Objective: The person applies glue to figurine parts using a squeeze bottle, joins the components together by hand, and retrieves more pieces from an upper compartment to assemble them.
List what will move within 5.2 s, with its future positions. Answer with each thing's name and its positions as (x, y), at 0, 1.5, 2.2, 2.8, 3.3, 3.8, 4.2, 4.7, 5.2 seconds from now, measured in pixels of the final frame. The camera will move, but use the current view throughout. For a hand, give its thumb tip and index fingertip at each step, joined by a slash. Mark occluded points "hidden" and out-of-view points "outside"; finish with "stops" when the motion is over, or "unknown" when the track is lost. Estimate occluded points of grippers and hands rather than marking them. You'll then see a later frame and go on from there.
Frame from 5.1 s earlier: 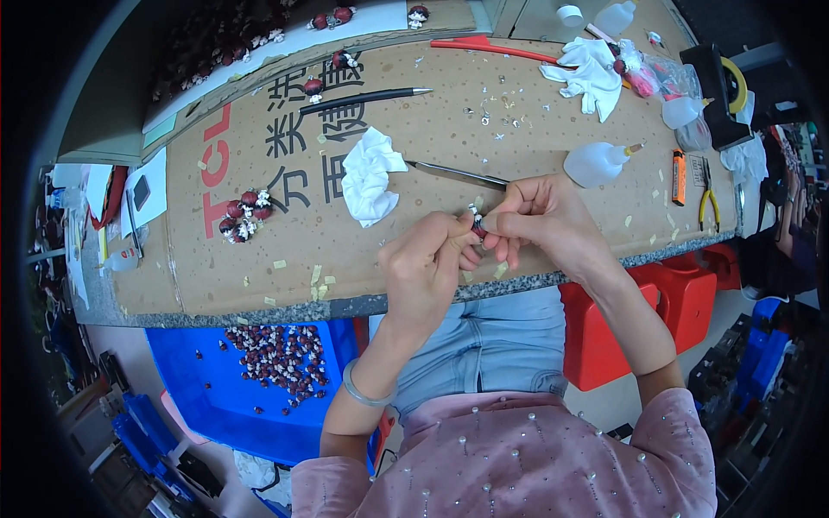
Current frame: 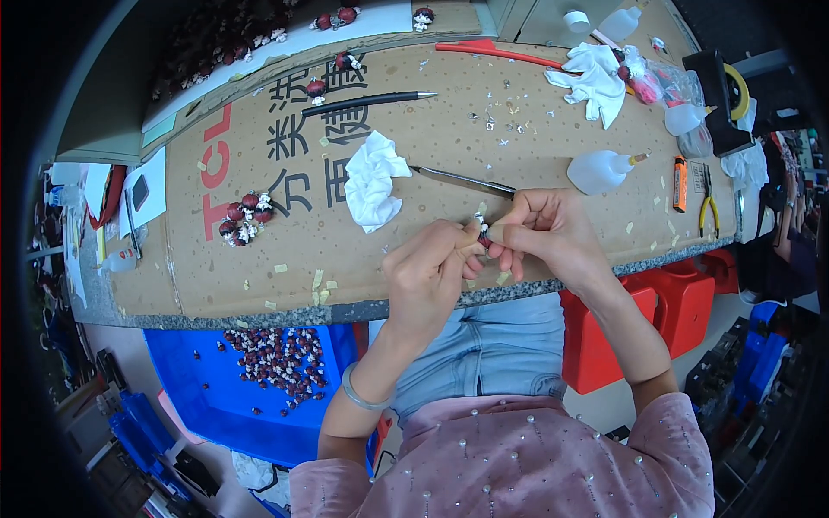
small maroon and white figurine: (483, 237) (479, 234) (478, 233) (481, 231) (478, 225) (476, 232) (462, 238) (361, 268) (376, 280)
crumpled white tissue: (374, 181) (374, 181) (374, 181) (374, 181) (374, 181) (374, 181) (374, 181) (374, 179) (397, 262)
left hand: (466, 236)/(477, 231) (466, 233)/(471, 235) (465, 233)/(470, 237) (474, 237)/(471, 228) (478, 235)/(474, 211) (487, 246)/(473, 212) (471, 248)/(464, 217) (371, 274)/(362, 249) (386, 283)/(372, 264)
right hand: (500, 233)/(506, 239) (496, 234)/(501, 238) (494, 232)/(502, 238) (497, 236)/(501, 237) (503, 226)/(507, 205) (495, 236)/(492, 221) (477, 244)/(476, 232) (398, 220)/(377, 188) (401, 282)/(395, 259)

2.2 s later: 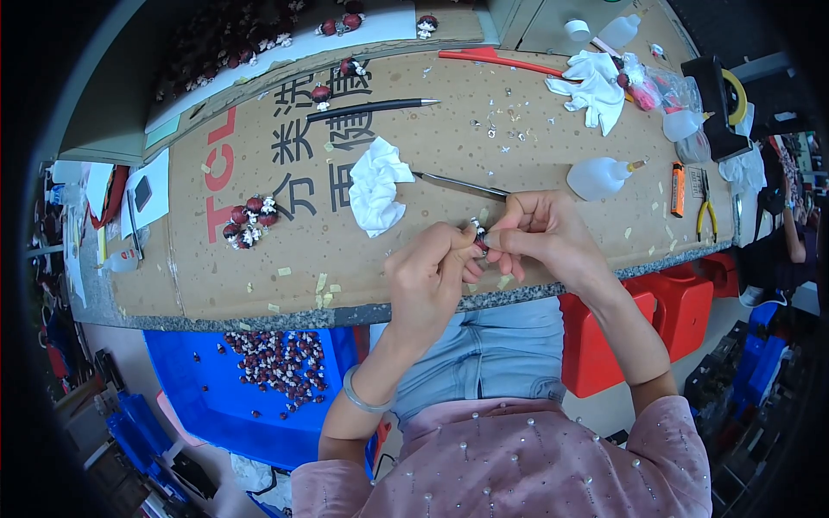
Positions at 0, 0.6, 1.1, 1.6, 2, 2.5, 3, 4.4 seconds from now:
small maroon and white figurine: (481, 238) (483, 237) (480, 231) (479, 238) (464, 243) (366, 272) (381, 284) (459, 277)
crumpled white tissue: (378, 186) (378, 186) (378, 186) (378, 186) (378, 186) (379, 185) (401, 267) (418, 124)
left hand: (467, 239)/(472, 242) (477, 243)/(473, 234) (480, 241)/(477, 217) (489, 251)/(476, 218) (474, 253)/(467, 223) (376, 278)/(367, 253) (390, 287)/(377, 269) (463, 279)/(464, 243)
right hand: (496, 238)/(504, 243) (499, 242)/(503, 243) (505, 232)/(508, 211) (497, 241)/(494, 227) (480, 249)/(479, 238) (403, 225)/(383, 194) (406, 286)/(400, 264) (468, 293)/(444, 254)

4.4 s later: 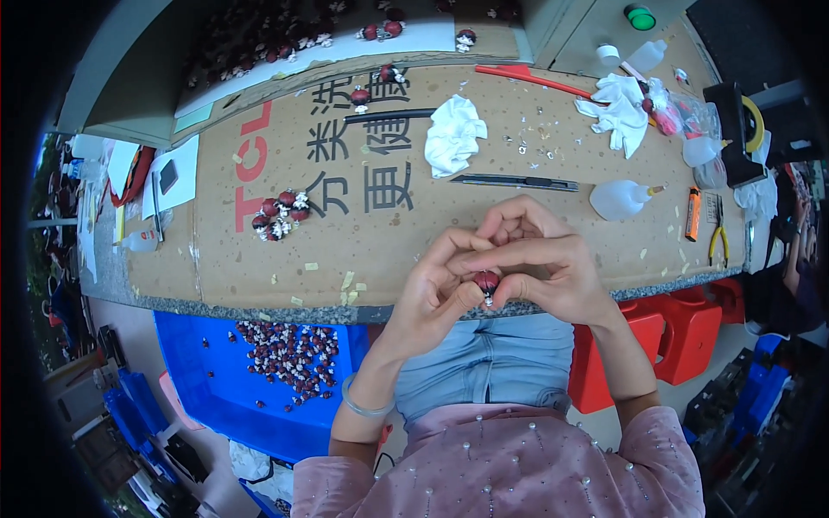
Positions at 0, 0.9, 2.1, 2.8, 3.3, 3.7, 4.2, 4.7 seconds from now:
small maroon and white figurine: (486, 284) (497, 258) (496, 266) (496, 266) (497, 266) (505, 265) stops
left hand: (490, 286)/(491, 252) (511, 270)/(499, 232) (512, 270)/(504, 240) (509, 273)/(502, 241) (508, 272)/(501, 242) (512, 274)/(508, 238) stops
right hand: (493, 300)/(474, 261) (497, 267)/(501, 249) (496, 272)/(506, 258) (492, 276)/(505, 258) (492, 276)/(506, 259) (499, 272)/(512, 257) unknown

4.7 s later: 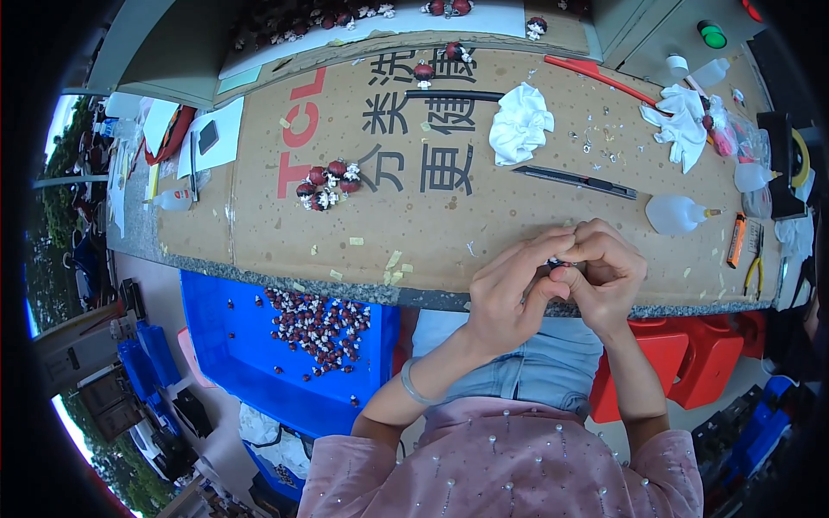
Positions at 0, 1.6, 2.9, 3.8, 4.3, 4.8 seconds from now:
small maroon and white figurine: (557, 263) hidden (553, 263) (554, 262) (566, 244) (557, 247)

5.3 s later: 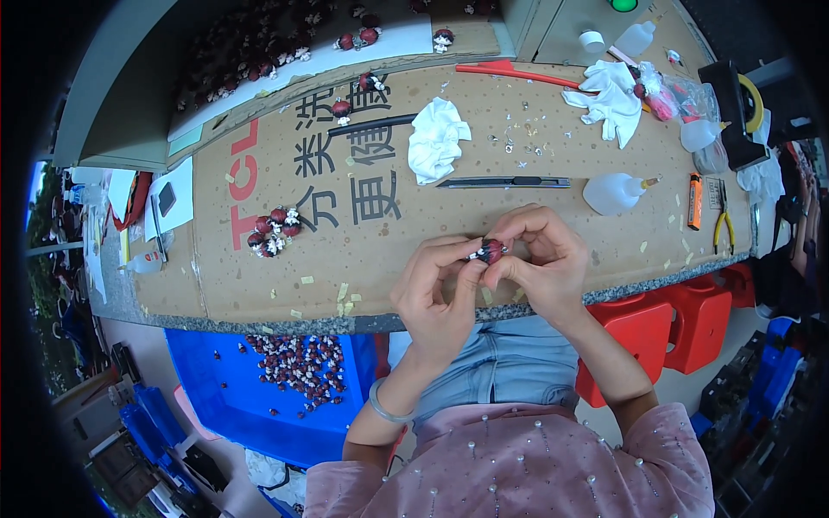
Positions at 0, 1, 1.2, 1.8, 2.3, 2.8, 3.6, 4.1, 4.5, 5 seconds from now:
small maroon and white figurine: (488, 251) (309, 224) stops
translucent glue squeeze bottle with yellow nozzle: (614, 193) (614, 193) (614, 193) (615, 195) (605, 226) (570, 256) (557, 258) (555, 262) (556, 261) (604, 190)
left hand: (477, 259)/(470, 244) (306, 233)/(299, 217) (280, 177)/(273, 159) (345, 3)/outside (476, 245)/(470, 212) (474, 234)/(472, 208) (475, 233)/(471, 207) (474, 234)/(471, 208) (474, 233)/(471, 207) (479, 242)/(479, 226)
right hand: (483, 271)/(499, 233) (498, 242)/(490, 239) (503, 242)/(495, 239) (602, 208)/(632, 167) (602, 233)/(607, 191) (549, 272)/(571, 230) (539, 271)/(561, 232) (536, 276)/(560, 238) (540, 275)/(565, 234) (595, 198)/(610, 167)

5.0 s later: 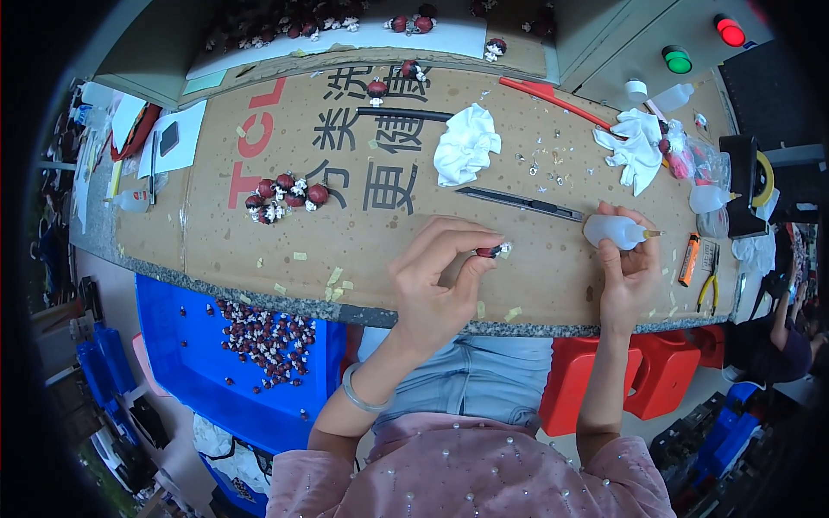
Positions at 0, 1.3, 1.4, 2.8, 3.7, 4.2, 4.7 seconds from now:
small maroon and white figurine: (492, 250) (510, 296) (511, 296) (503, 275) (497, 279) stops
left hand: (486, 255)/(492, 240) (500, 295)/(511, 222) (500, 296)/(512, 225) (482, 266)/(496, 256) (478, 270)/(491, 270) (478, 269)/(495, 268) (475, 267)/(487, 266)
right hand: (603, 237)/(623, 211) (508, 311)/(506, 274) (509, 310)/(508, 274) (520, 273)/(524, 277) (514, 283)/(521, 288) (514, 277)/(517, 284) (512, 273)/(520, 285)

